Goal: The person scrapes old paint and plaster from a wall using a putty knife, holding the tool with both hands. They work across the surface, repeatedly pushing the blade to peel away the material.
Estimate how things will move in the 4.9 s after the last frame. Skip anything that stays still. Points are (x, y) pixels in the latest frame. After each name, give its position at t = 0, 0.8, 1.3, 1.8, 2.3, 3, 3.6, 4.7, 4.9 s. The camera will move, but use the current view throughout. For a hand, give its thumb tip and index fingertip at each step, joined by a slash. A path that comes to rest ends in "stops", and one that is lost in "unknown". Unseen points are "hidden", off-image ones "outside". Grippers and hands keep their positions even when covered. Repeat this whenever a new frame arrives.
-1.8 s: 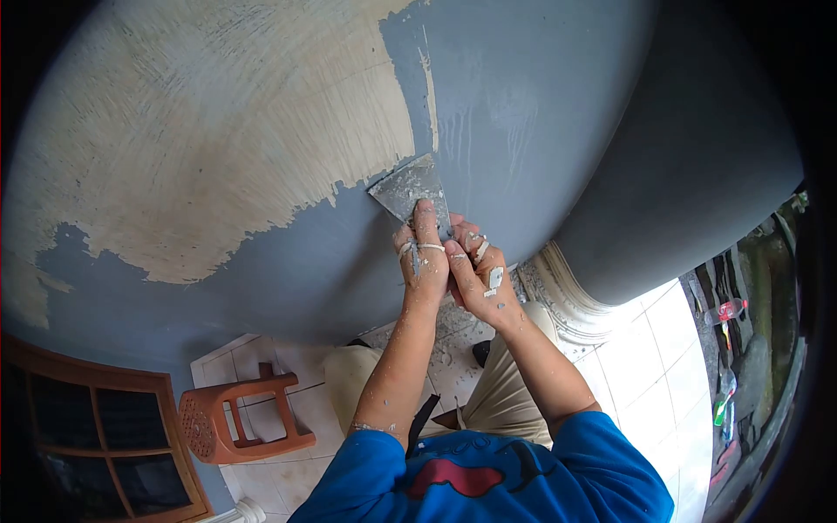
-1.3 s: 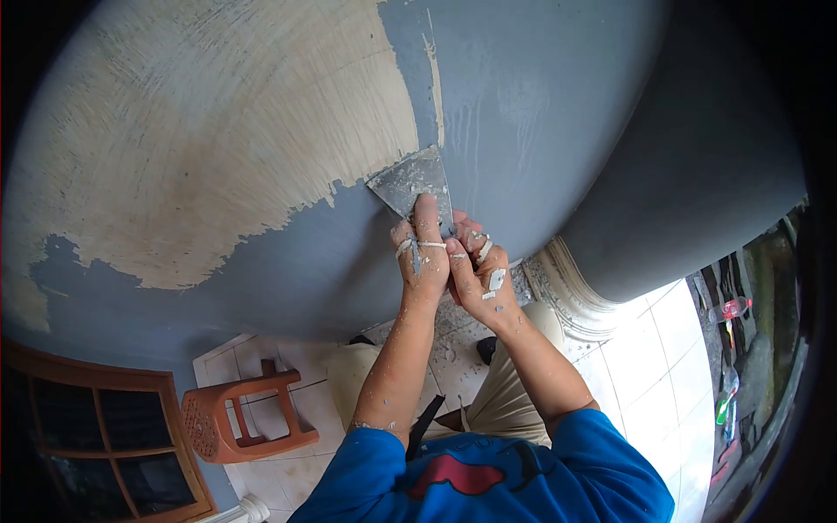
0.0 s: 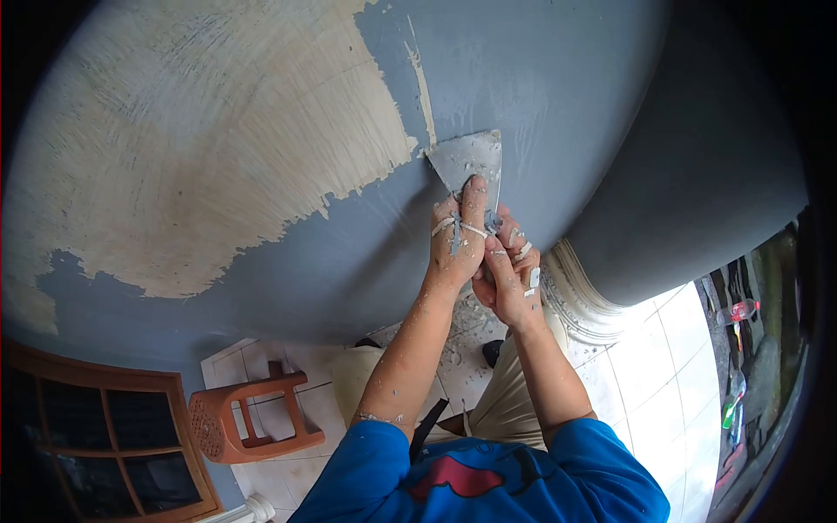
metal putty knife: (473, 180) (475, 175) (447, 102) (481, 182) (478, 167) (468, 197) (464, 175) (462, 142) (466, 111)
left hand: (477, 174)/(496, 209) (482, 173)/(504, 209) (454, 97)/(494, 151) (487, 180)/(512, 216) (488, 164)/(509, 202) (473, 196)/(500, 232) (472, 173)/(491, 206) (471, 142)/(495, 184) (478, 104)/(507, 155)
right hand: (487, 237)/(474, 236) (494, 234)/(481, 212) (477, 181)/(455, 184) (502, 241)/(488, 252) (497, 230)/(483, 225) (487, 257)/(477, 266) (480, 232)/(468, 231) (486, 211)/(465, 218) (493, 186)/(474, 204)

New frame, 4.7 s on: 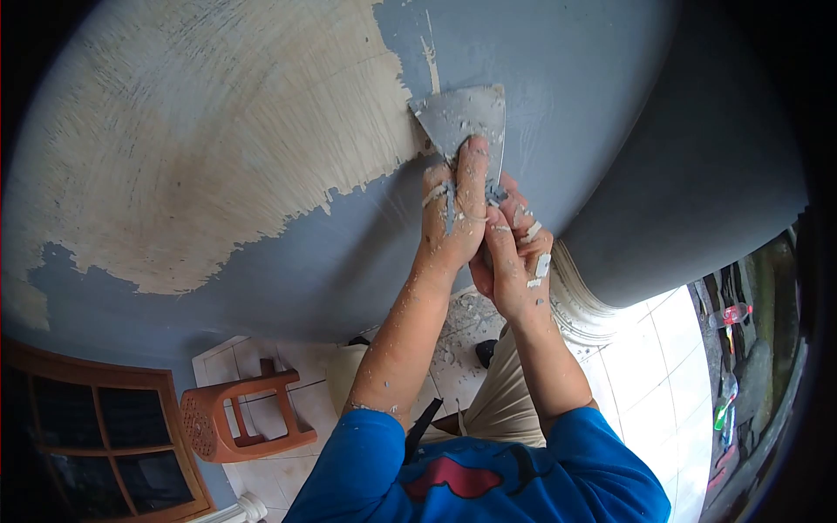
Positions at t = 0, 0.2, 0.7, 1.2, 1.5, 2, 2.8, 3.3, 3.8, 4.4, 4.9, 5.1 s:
metal putty knife: (471, 141) (478, 110) (485, 83) (486, 74) (486, 146) (482, 156) (482, 53) (476, 171) (467, 137) (475, 166) (473, 148) (475, 73)
left hand: (481, 142)/(501, 184) (491, 104)/(515, 156) (501, 78)/(521, 132) (499, 68)/(528, 127) (499, 139)/(518, 182) (493, 147)/(516, 187) (495, 45)/(528, 108) (480, 166)/(510, 209) (479, 132)/(505, 179) (482, 156)/(510, 195) (482, 141)/(507, 183) (485, 72)/(517, 127)
right hand: (493, 210)/(472, 218) (502, 186)/(482, 203) (508, 167)/(485, 184) (513, 159)/(488, 177) (508, 211)/(489, 224) (502, 223)/(488, 234) (513, 136)/(489, 158) (498, 236)/(483, 243) (491, 212)/(474, 223) (495, 229)/(481, 236) (492, 216)/(477, 223) (498, 155)/(481, 178)

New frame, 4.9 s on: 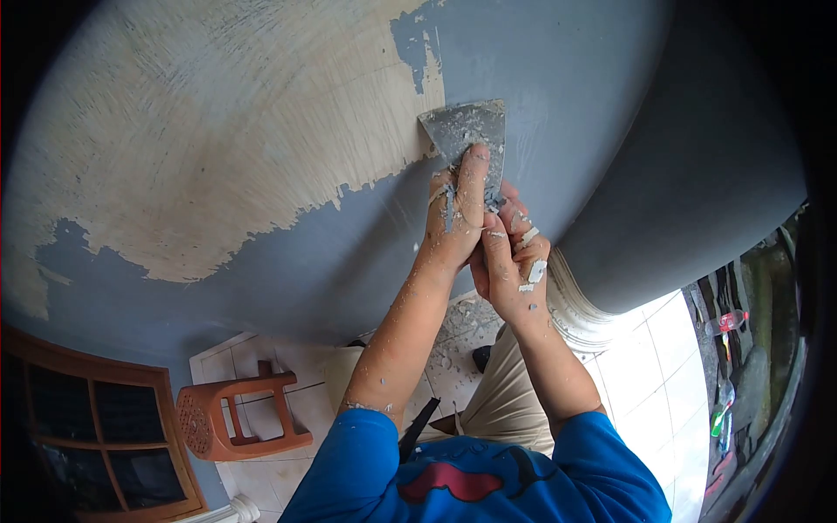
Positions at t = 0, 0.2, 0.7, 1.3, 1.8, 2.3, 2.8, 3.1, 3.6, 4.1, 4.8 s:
metal putty knife: (473, 150) (476, 83) (476, 68) (483, 83) (493, 74) (486, 103) (429, 201) (427, 195) (416, 159) (407, 90) (402, 112)
left hand: (481, 143)/(504, 183) (485, 82)/(513, 132) (487, 60)/(516, 116) (497, 73)/(520, 124) (505, 65)/(529, 114) (500, 96)/(524, 138) (431, 195)/(461, 223) (427, 190)/(460, 219) (421, 157)/(459, 192) (418, 85)/(465, 124) (409, 103)/(461, 138)
right hand: (490, 210)/(476, 218) (495, 155)/(480, 175) (499, 149)/(484, 173) (505, 160)/(488, 180) (520, 149)/(500, 165) (514, 173)/(494, 184) (455, 250)/(443, 258) (453, 243)/(441, 245) (455, 217)/(438, 237) (466, 155)/(457, 199) (458, 174)/(451, 215)

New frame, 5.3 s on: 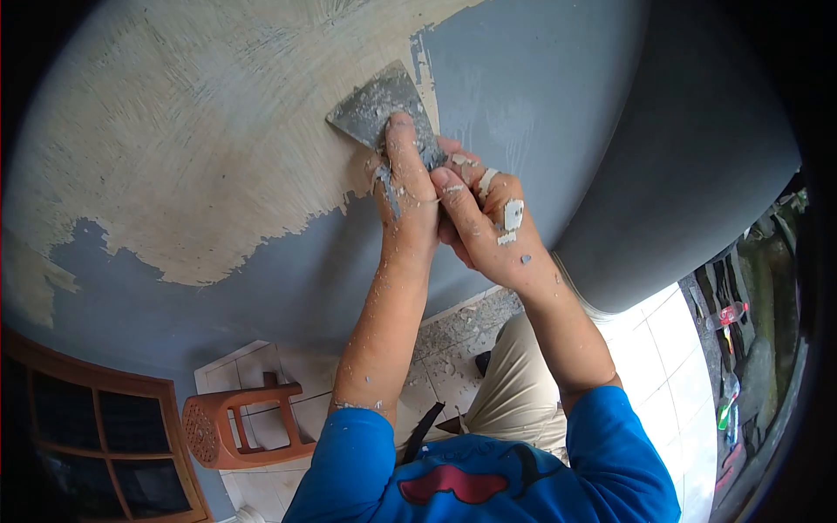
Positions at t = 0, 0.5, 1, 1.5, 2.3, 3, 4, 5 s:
metal putty knife: (392, 120) (412, 127) (409, 85) (414, 106) (421, 137) (417, 70) (490, 190) (499, 41)
left hand: (395, 120)/(447, 147) (421, 124)/(455, 153) (416, 80)/(460, 120) (427, 100)/(462, 129) (429, 136)/(460, 159) (424, 67)/(467, 106) (496, 188)/(511, 216) (514, 42)/(538, 81)
right hand: (441, 170)/(436, 209) (458, 178)/(447, 215) (463, 134)/(460, 182) (467, 156)/(464, 200) (470, 184)/(466, 226) (468, 121)/(460, 162) (497, 236)/(492, 220) (521, 108)/(503, 112)

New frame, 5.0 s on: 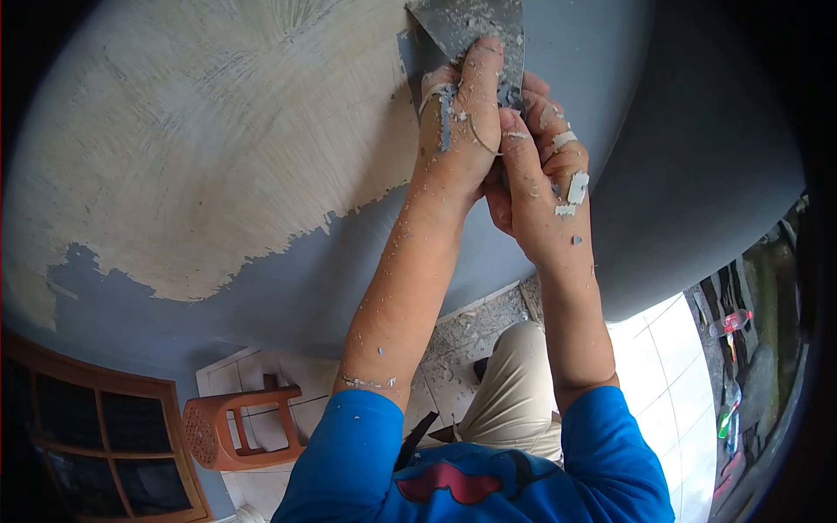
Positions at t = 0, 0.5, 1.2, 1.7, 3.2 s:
metal putty knife: (480, 46) (482, 202) (483, 146) (479, 199) (475, 189)
left hand: (496, 46)/(528, 90) (485, 198)/(509, 232) (490, 147)/(512, 181) (483, 197)/(508, 229) (478, 185)/(506, 222)
right hand: (505, 124)/(487, 128) (492, 250)/(489, 234) (495, 198)/(482, 198) (491, 252)/(482, 245) (491, 240)/(478, 229)

